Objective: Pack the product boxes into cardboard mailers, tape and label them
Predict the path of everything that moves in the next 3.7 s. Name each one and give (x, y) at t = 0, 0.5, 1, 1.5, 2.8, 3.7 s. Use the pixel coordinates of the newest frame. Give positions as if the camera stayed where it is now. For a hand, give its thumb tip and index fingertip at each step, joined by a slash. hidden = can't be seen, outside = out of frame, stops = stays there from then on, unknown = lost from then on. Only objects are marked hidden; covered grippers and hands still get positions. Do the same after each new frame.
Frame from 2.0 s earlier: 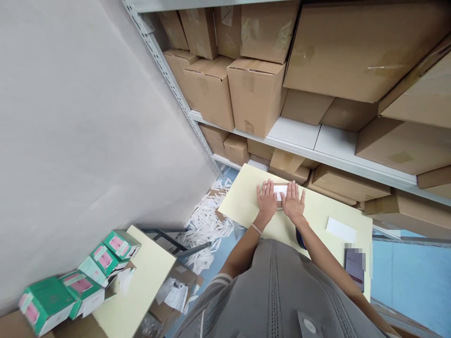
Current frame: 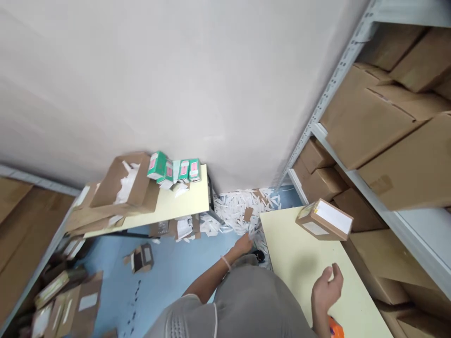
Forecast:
green product box: (195, 170) (195, 170) (195, 170) (195, 170) (183, 171) (182, 175)
left hand: (254, 237)/(253, 231) (218, 270)/(217, 254) (155, 277)/(156, 264) (129, 242)/(132, 234) (157, 184)/(163, 183) (170, 173)/(183, 168)
right hand: (331, 269)/(336, 261) (269, 245)/(272, 233) (222, 234)/(228, 224) (188, 208)/(197, 201) (175, 177)/(186, 176) (169, 186)/(190, 176)

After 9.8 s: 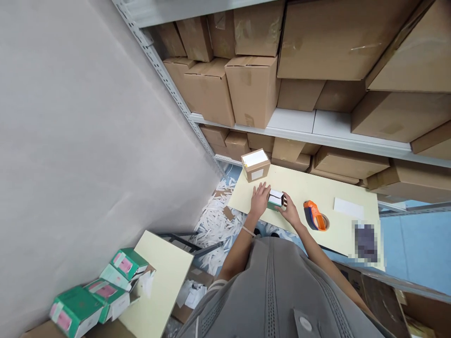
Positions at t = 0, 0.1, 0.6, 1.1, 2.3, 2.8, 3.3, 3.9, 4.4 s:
green product box: (275, 200) (275, 200) (276, 200) (274, 202) (275, 200) (275, 202) (269, 193) (262, 183) (260, 184)
pink bottle with silver lid: hidden hidden hidden hidden hidden (275, 199) (281, 186) (301, 184) (295, 184)
left hand: (266, 198)/(271, 189) (270, 200)/(277, 195) (268, 201)/(276, 200) (269, 205)/(273, 206) (275, 208)/(275, 188) (277, 212)/(274, 183) unknown
right hand: (276, 205)/(281, 192) (277, 203)/(281, 191) (278, 198)/(276, 193) (279, 200)/(278, 195) (280, 201)/(272, 192) (277, 203)/(271, 187) (289, 187)/(295, 166) (309, 183)/(328, 165) (304, 180)/(321, 160)

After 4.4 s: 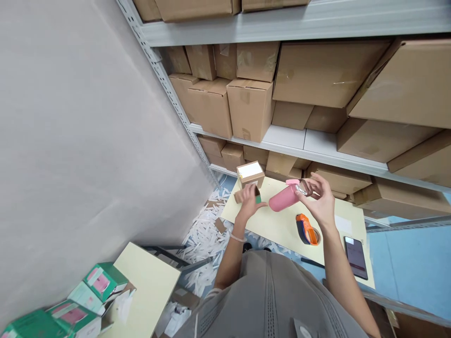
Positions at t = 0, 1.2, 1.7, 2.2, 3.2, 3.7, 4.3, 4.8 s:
pink bottle with silver lid: (288, 196) (281, 193) (283, 194) (282, 182) (286, 174) (296, 181) (307, 185) (295, 189)
left hand: (269, 207)/(259, 185) (282, 187)/(283, 181) (265, 172)/(286, 176) (269, 173)/(284, 178) (273, 175)/(284, 179) (300, 200)/(288, 171) (295, 197)/(285, 164) (302, 203)/(295, 173)
right hand: (296, 193)/(312, 175) (283, 207)/(277, 196) (295, 196)/(272, 198) (299, 196)/(273, 198) (299, 191)/(287, 195) (299, 195)/(290, 192) (317, 188)/(312, 180) (289, 192)/(280, 189)

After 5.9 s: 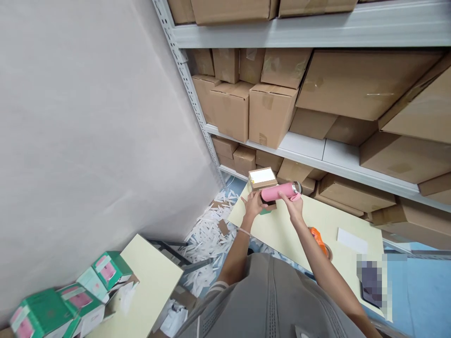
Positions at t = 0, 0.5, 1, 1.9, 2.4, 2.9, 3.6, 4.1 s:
pink bottle with silver lid: (280, 192) (272, 198) (267, 199) (267, 200) (266, 199) (268, 201) hidden hidden
left hand: (268, 206)/(262, 191) (268, 207)/(265, 193) (265, 205)/(263, 192) (266, 205)/(264, 194) (266, 205)/(265, 193) (266, 205)/(266, 198) (250, 195)/(254, 194) (270, 203)/(267, 192)
right hand: (280, 194)/(286, 194) (267, 202)/(274, 197) (267, 204)/(269, 197) (272, 203)/(272, 202) (272, 203)/(271, 200) (274, 211)/(272, 194) (268, 202)/(268, 197) (268, 209)/(271, 196)

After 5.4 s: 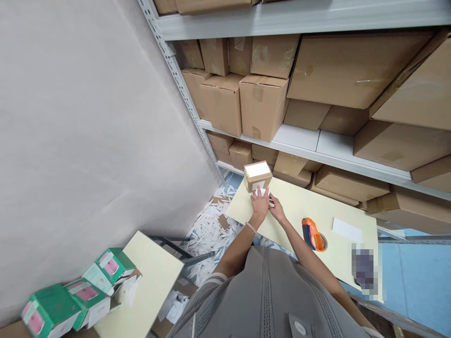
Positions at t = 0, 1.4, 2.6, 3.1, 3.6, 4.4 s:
left hand: (267, 198)/(268, 188) (203, 215)/(191, 202) unknown
right hand: (268, 206)/(268, 193) (282, 207)/(289, 188) outside outside outside outside

